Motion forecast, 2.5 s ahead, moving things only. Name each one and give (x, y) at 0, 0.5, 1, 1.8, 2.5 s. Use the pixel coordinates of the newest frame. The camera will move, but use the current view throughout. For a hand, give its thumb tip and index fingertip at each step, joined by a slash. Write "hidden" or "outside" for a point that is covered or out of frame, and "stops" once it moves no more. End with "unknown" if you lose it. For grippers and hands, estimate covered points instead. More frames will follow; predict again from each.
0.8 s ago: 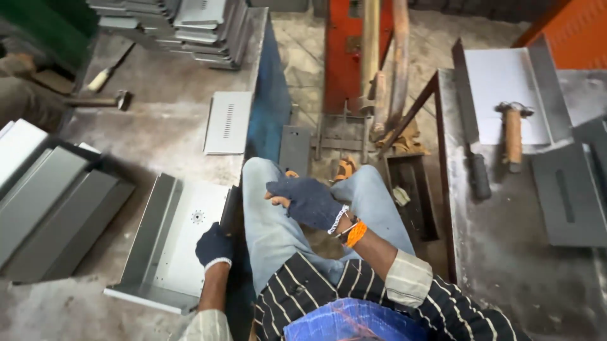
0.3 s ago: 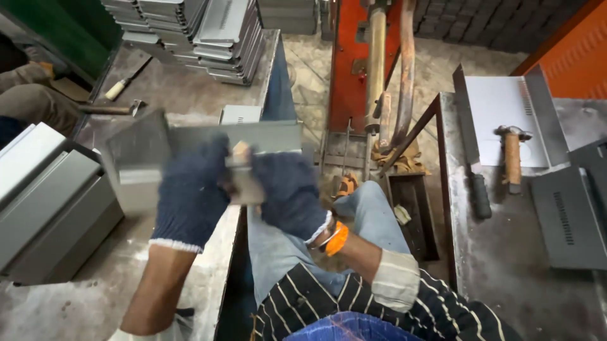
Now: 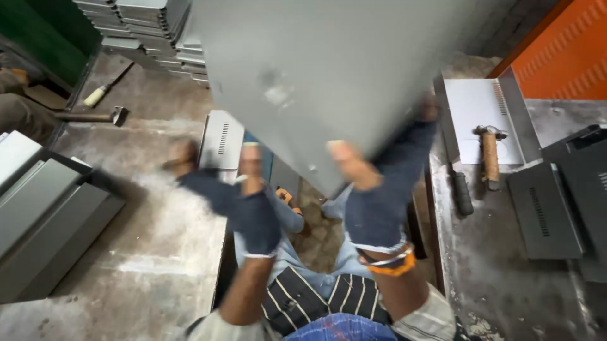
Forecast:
large grey sheet-metal enclosure: (327, 76) (496, 153) (423, 128) (434, 129) (430, 129)
small grey vented metal panel: (224, 139) (224, 139) (224, 139) (226, 96) (293, 166)
left hand: (254, 153)/(195, 148) (415, 183)/(419, 187) (326, 160)/(329, 170) (235, 121)/(231, 117) (298, 173)/(313, 181)
right hand: (336, 157)/(392, 116) (428, 194)/(419, 184) (377, 209)/(384, 188) (382, 226)/(385, 209) (382, 214)/(388, 190)

